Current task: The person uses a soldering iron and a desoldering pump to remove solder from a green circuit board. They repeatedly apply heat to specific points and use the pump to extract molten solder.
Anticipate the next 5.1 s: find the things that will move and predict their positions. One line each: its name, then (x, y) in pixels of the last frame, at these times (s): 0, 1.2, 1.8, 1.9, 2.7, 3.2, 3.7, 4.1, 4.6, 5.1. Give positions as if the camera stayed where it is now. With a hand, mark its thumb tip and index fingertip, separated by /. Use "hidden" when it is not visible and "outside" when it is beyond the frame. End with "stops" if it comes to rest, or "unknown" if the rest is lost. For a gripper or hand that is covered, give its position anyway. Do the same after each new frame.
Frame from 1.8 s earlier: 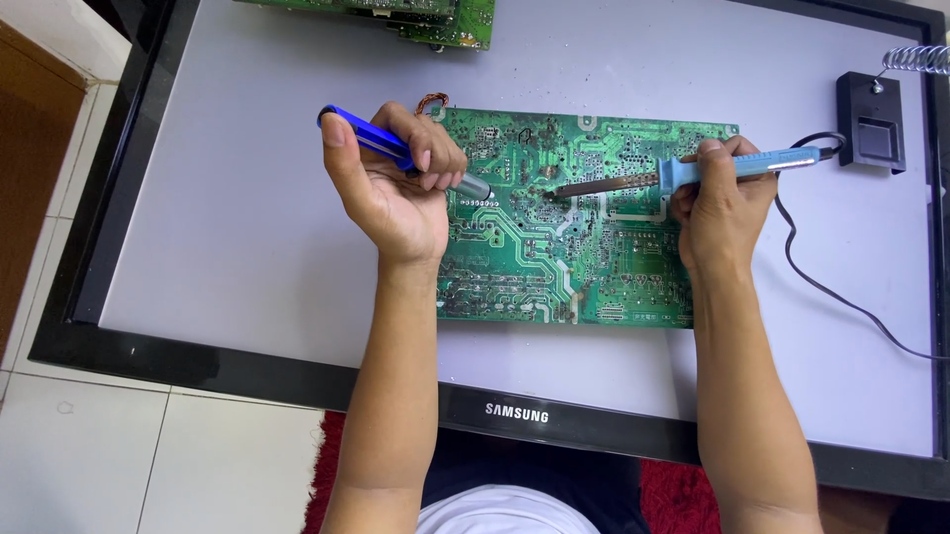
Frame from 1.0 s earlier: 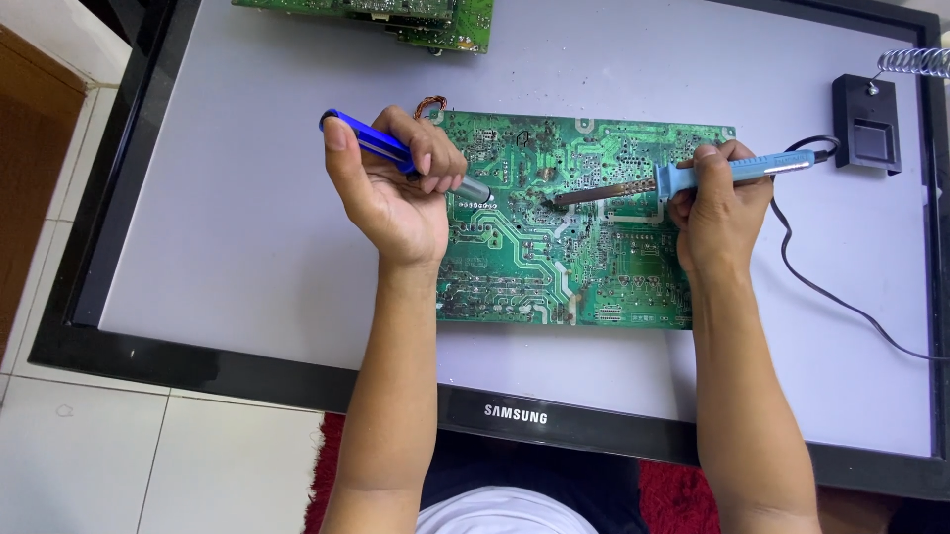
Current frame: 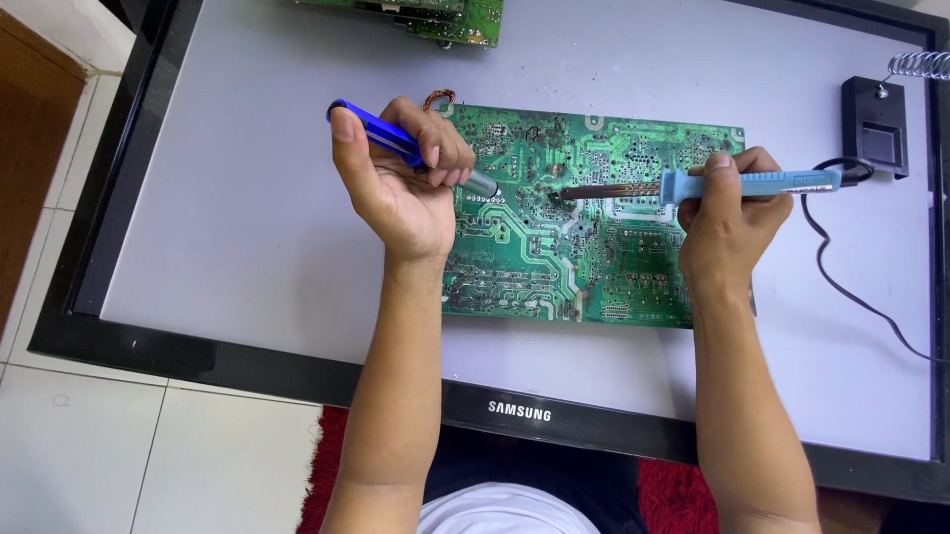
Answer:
light blue soldering iron: (687, 185) (651, 137) (686, 161) (689, 166) (691, 186) (688, 179) (699, 180) (694, 180) (691, 186) (698, 180)
blue and silver desoldering pump: (414, 150) (436, 156) (436, 155) (434, 154) (423, 154) (419, 153) (423, 153) (423, 152) (424, 153) (413, 151)
left hand: (342, 116)/(428, 163) (368, 118)/(448, 167) (362, 120)/(446, 168) (357, 118)/(444, 166) (359, 120)/(440, 166) (352, 118)/(437, 166) (357, 120)/(438, 165) (357, 119)/(441, 164) (361, 120)/(441, 165) (336, 119)/(427, 164)
right hand: (721, 156)/(722, 191) (664, 85)/(667, 139) (719, 126)/(710, 164) (724, 132)/(702, 163) (735, 152)/(715, 190) (717, 147)/(717, 180) (730, 153)/(726, 179) (720, 156)/(720, 178) (713, 165)/(705, 180) (729, 161)/(717, 179)

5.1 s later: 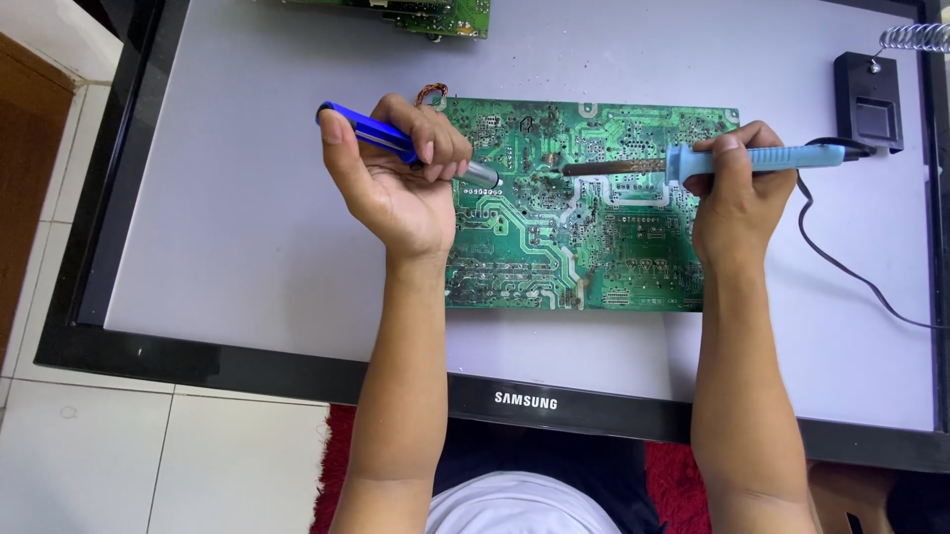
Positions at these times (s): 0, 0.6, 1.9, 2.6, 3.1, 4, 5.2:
light blue soldering iron: (693, 163) (687, 167) (686, 168) (685, 173) (679, 165) (649, 154) (738, 157)
blue and silver desoldering pump: (408, 147) (413, 148) (413, 150) (412, 149) (421, 148) (428, 150) (517, 132)
left hand: (329, 119)/(423, 160) (337, 117)/(427, 162) (338, 118)/(426, 161) (337, 116)/(426, 161) (348, 117)/(437, 161) (348, 120)/(437, 162) (508, 105)/(543, 130)
right hand: (724, 143)/(713, 161) (717, 145)/(710, 164) (716, 144)/(709, 167) (720, 141)/(717, 180) (718, 126)/(715, 181) (665, 107)/(655, 146) (789, 115)/(769, 158)

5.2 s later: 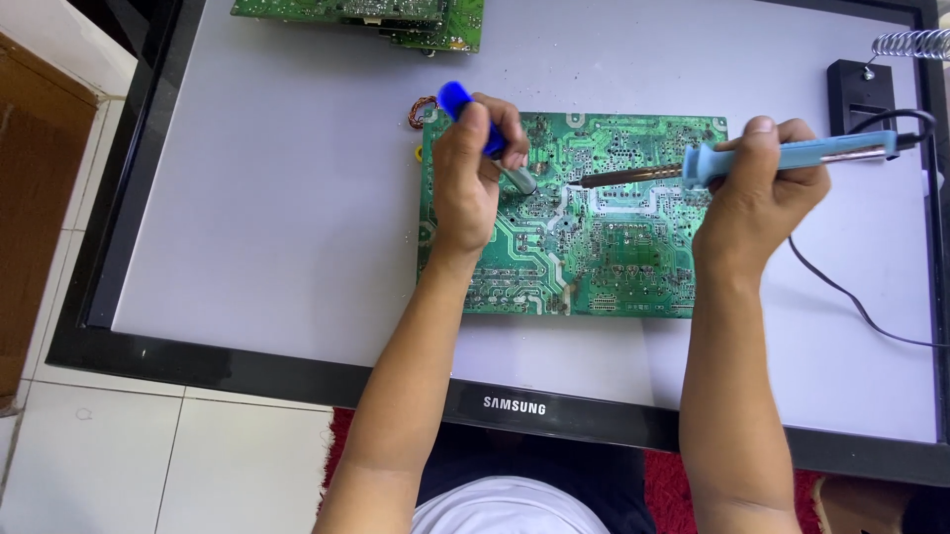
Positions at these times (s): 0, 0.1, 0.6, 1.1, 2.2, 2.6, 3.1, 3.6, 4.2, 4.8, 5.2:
light blue soldering iron: (715, 163) (736, 162) (755, 159) (699, 154) (691, 141) (658, 154) (662, 158) (653, 154) (643, 154) (646, 155) (645, 171)
blue and silver desoldering pump: (491, 141) (503, 139) (547, 140) (409, 135) (383, 142) (376, 144) (381, 158) (358, 158) (339, 160) (357, 154) (339, 140)
left hand: (481, 116)/(517, 139) (507, 121)/(538, 132) (586, 152)/(585, 146) (420, 97)/(423, 102) (368, 105)/(399, 102) (361, 110)/(393, 128) (315, 110)/(403, 146) (246, 136)/(372, 166) (229, 138)/(344, 159) (327, 109)/(385, 131) (333, 103)/(359, 93)
right hand: (762, 122)/(745, 164) (787, 123)/(764, 160) (814, 116)/(792, 165) (747, 113)/(729, 148) (717, 119)/(721, 127) (680, 129)/(699, 128) (679, 139)/(698, 137) (674, 135)/(691, 133) (661, 133)/(678, 137) (668, 143)/(681, 139) (675, 179)/(687, 165)

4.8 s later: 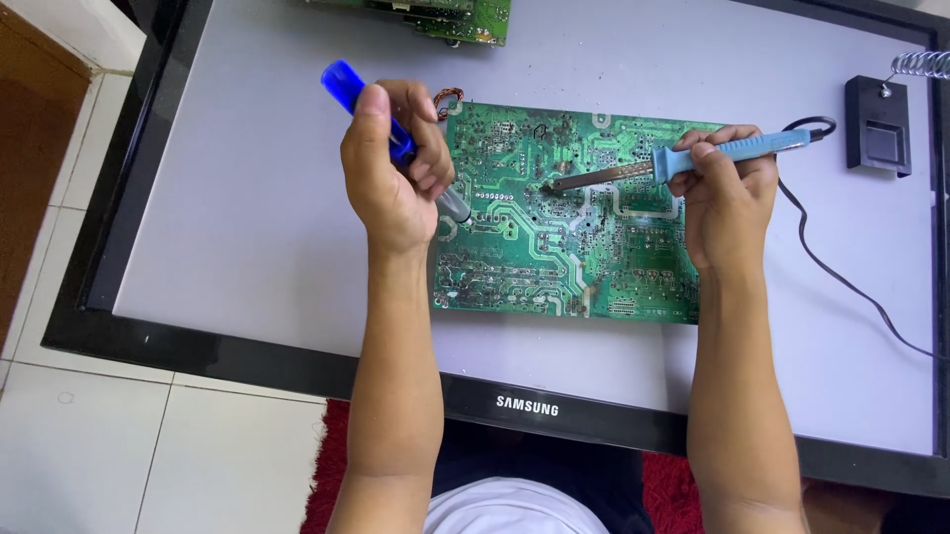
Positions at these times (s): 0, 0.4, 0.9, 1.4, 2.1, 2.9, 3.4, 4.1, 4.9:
blue and silver desoldering pump: (399, 144) (378, 129) (403, 125) (378, 136) (386, 134) stops
left hand: (374, 96)/(428, 122) (377, 90)/(401, 81) (406, 91)/(432, 96) (361, 103)/(401, 136) (376, 101)/(415, 132) (377, 106)/(415, 133) stops
right hand: (700, 150)/(714, 146) (707, 186)/(719, 172) (701, 146)/(713, 149) (693, 141)/(700, 144) (686, 149)/(697, 145) stops

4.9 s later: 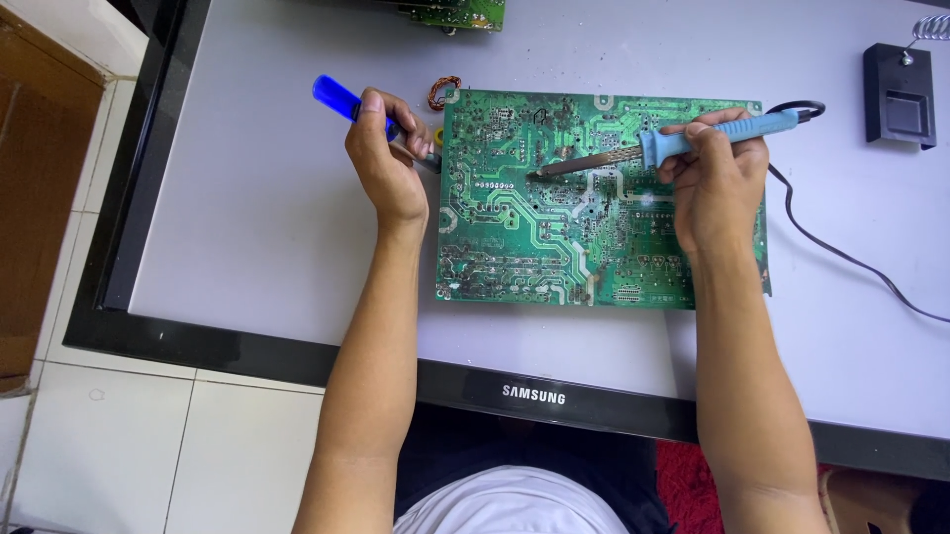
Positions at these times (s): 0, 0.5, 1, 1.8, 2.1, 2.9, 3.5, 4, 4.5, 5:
left hand: (373, 100)/(408, 130) (376, 102)/(408, 132) (374, 102)/(408, 131) (379, 102)/(410, 129) (392, 97)/(416, 125) (397, 99)/(420, 116) (397, 99)/(416, 113) (392, 100)/(409, 114) (372, 96)/(389, 90) (404, 99)/(423, 107)

